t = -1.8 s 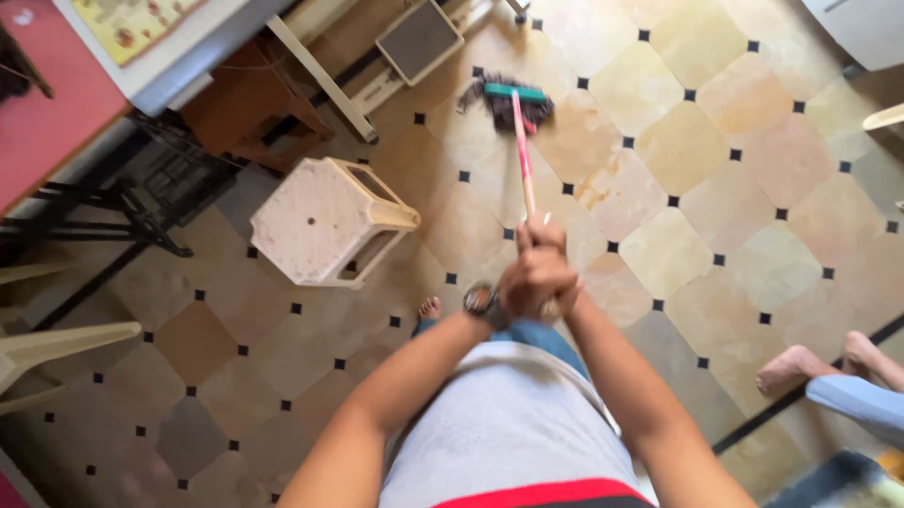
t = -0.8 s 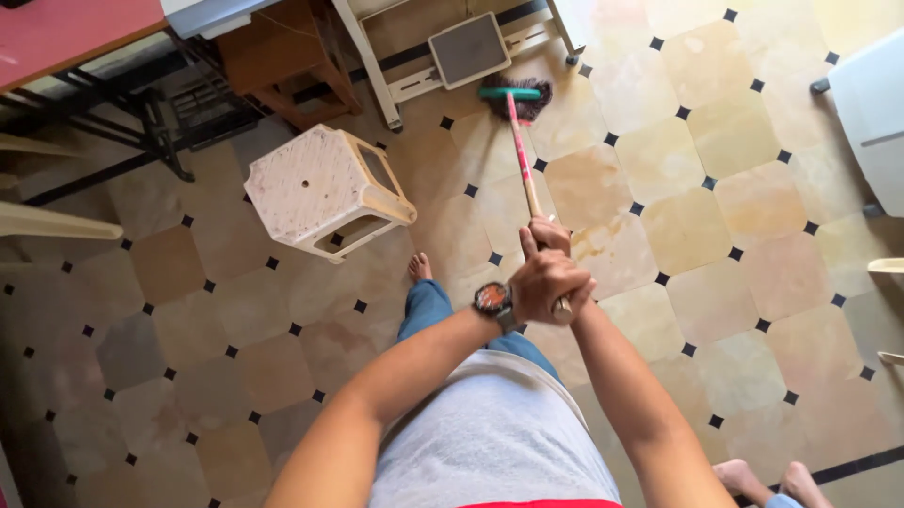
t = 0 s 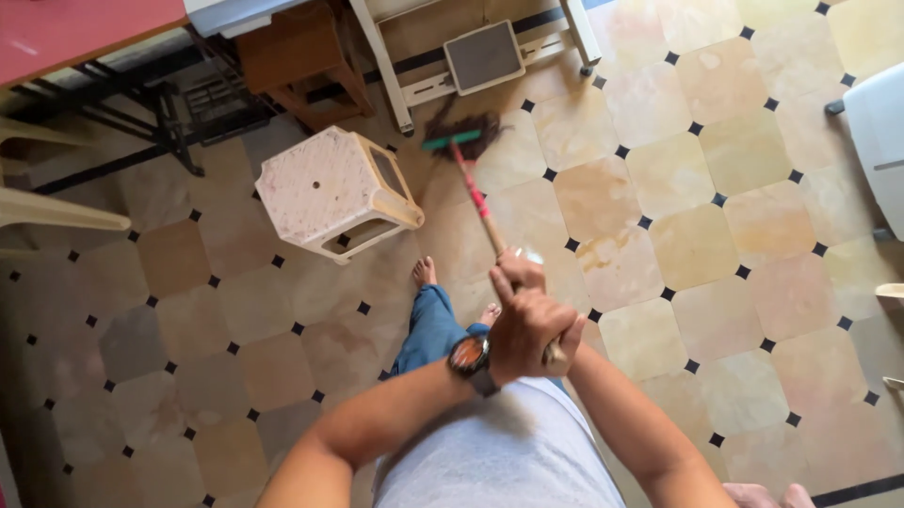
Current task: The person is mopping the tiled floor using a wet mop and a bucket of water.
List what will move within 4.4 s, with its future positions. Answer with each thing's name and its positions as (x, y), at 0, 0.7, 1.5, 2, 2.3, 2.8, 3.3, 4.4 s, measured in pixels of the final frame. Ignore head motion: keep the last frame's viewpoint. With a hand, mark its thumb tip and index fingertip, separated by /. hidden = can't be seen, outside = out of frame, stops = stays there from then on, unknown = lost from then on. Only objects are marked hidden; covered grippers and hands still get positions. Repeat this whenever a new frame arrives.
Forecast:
string mop with green head and pink wooden handle: (482, 209) (532, 236) (620, 344) (529, 356) (434, 405) (438, 397) outside (369, 470)
left hand: (577, 321)/(561, 330) (602, 389)/(574, 389) (591, 497)/(560, 471) (439, 470)/(419, 450) outside/(314, 490) outside outside outside
right hand: (488, 285)/(502, 275) (509, 305)/(525, 310) (550, 349)/(553, 368) (455, 348)/(460, 372) (361, 390)/(372, 415) (384, 400)/(387, 424) outside outside

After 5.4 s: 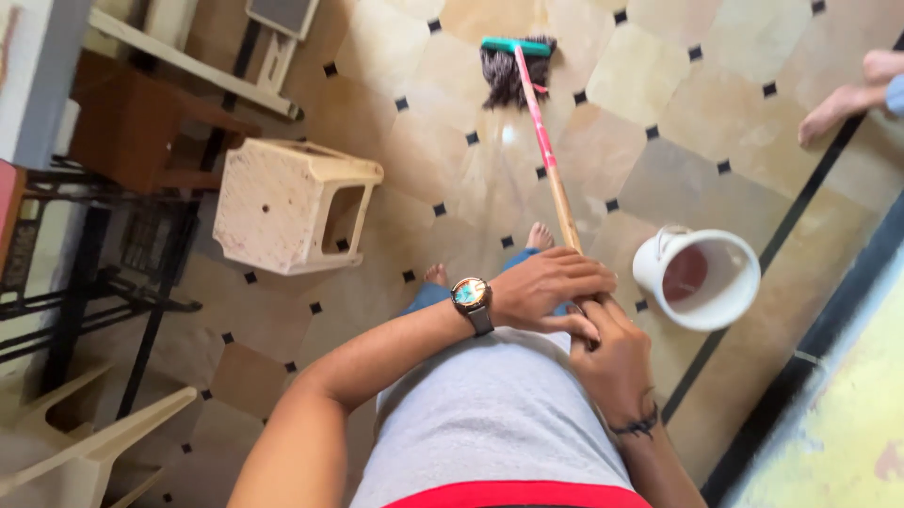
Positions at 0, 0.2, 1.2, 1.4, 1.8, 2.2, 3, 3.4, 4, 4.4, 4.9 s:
string mop with green head and pink wooden handle: (548, 158) (595, 135) (516, 97) (455, 113) (444, 125) (574, 148) (620, 152) (563, 150) (481, 79) outside outside
left hand: (591, 341)/(608, 292) (643, 288)/(653, 240) (586, 131)/(579, 124) (513, 139)/(509, 137) (517, 152)/(507, 156) (680, 186)/(670, 190) (674, 219)/(664, 216) (583, 265)/(556, 218) (632, 347)/(545, 283) (538, 55)/(506, 68) (522, 24)/(493, 20)
right hand: (575, 317)/(576, 302) (647, 290)/(641, 265) (658, 144)/(654, 133) (568, 162)/(567, 158) (559, 180)/(547, 175) (772, 224)/(742, 199) (774, 280)/(781, 268) (561, 366)/(583, 341) (465, 195)/(501, 172) outside/(497, 3) (462, 26)/(497, 35)

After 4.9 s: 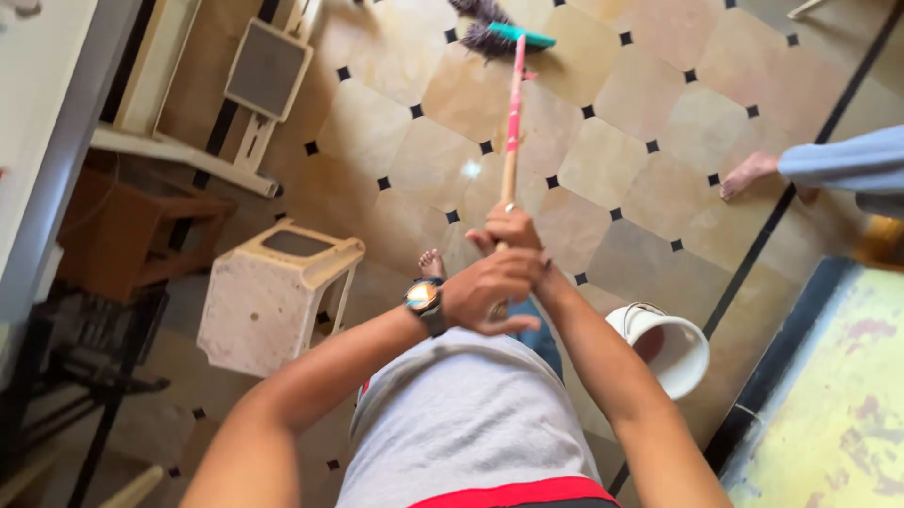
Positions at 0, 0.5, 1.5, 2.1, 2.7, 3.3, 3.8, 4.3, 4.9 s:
string mop with green head and pink wooden handle: (513, 143) (525, 108) (434, 165) (444, 141) (491, 176) (680, 310) (760, 359) (885, 484) (760, 382)
left hand: (540, 327)/(513, 306) (533, 277)/(511, 274) (475, 312)/(448, 334) (457, 276)/(443, 288) (352, 229)/(376, 232) (632, 309)/(627, 316) (696, 387)/(699, 387) outside outside
right hand: (469, 231)/(500, 241) (472, 184)/(503, 204) (423, 193)/(431, 188) (416, 192)/(436, 202) (393, 193)/(411, 211) (604, 271)/(606, 296) (675, 329)/(677, 346) (819, 464)/(833, 481) (681, 342)/(693, 339)

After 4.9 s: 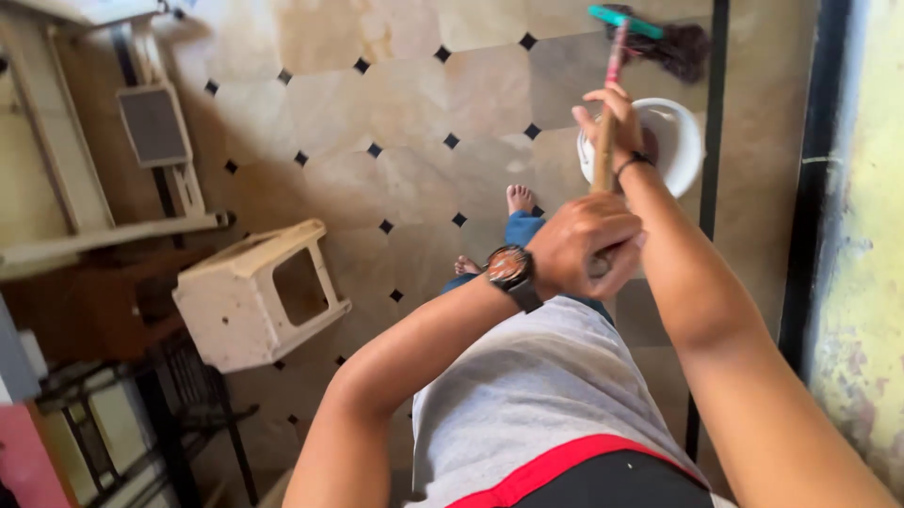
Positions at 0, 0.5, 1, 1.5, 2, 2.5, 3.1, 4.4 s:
string mop with green head and pink wooden handle: (612, 82) (312, 190) (254, 274) (345, 322) (433, 282) (489, 353) (498, 322) (529, 320)
left hand: (636, 245)/(620, 249) (368, 317)/(365, 339) (307, 338)/(318, 348) (458, 431)/(448, 448) (560, 450)/(549, 458) outside (621, 392)/(604, 409) (618, 398)/(607, 413)
right hand: (579, 109)/(592, 96) (345, 206)/(346, 189) (294, 322)/(310, 306) (420, 349)/(431, 345) (534, 265)/(530, 273) (557, 349)/(567, 342) (521, 354)/(551, 342) (530, 362)/(558, 354)

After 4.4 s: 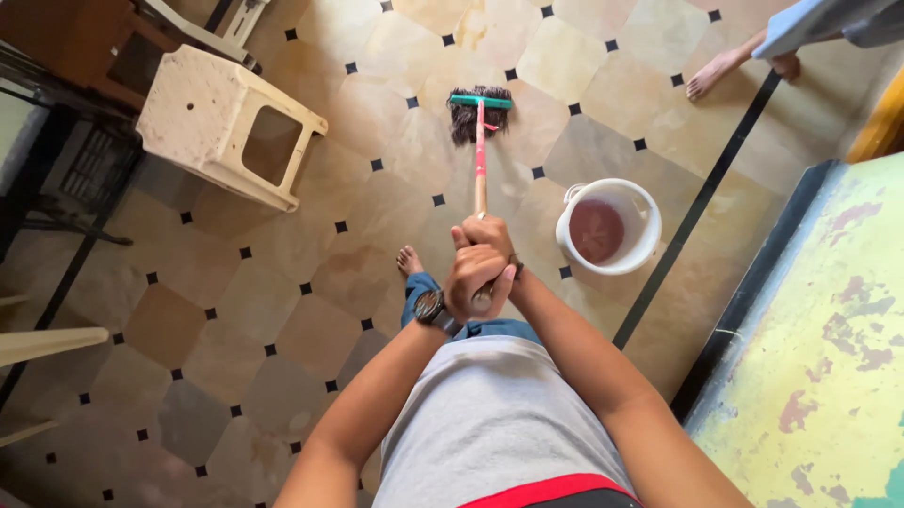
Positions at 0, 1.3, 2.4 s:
string mop with green head and pink wooden handle: (480, 167) (495, 151) (434, 146)
left hand: (512, 266)/(495, 278) (567, 238)/(548, 250) (532, 287)/(511, 296)
right hand: (452, 227)/(477, 239) (534, 210)/(525, 216) (435, 221)/(472, 234)

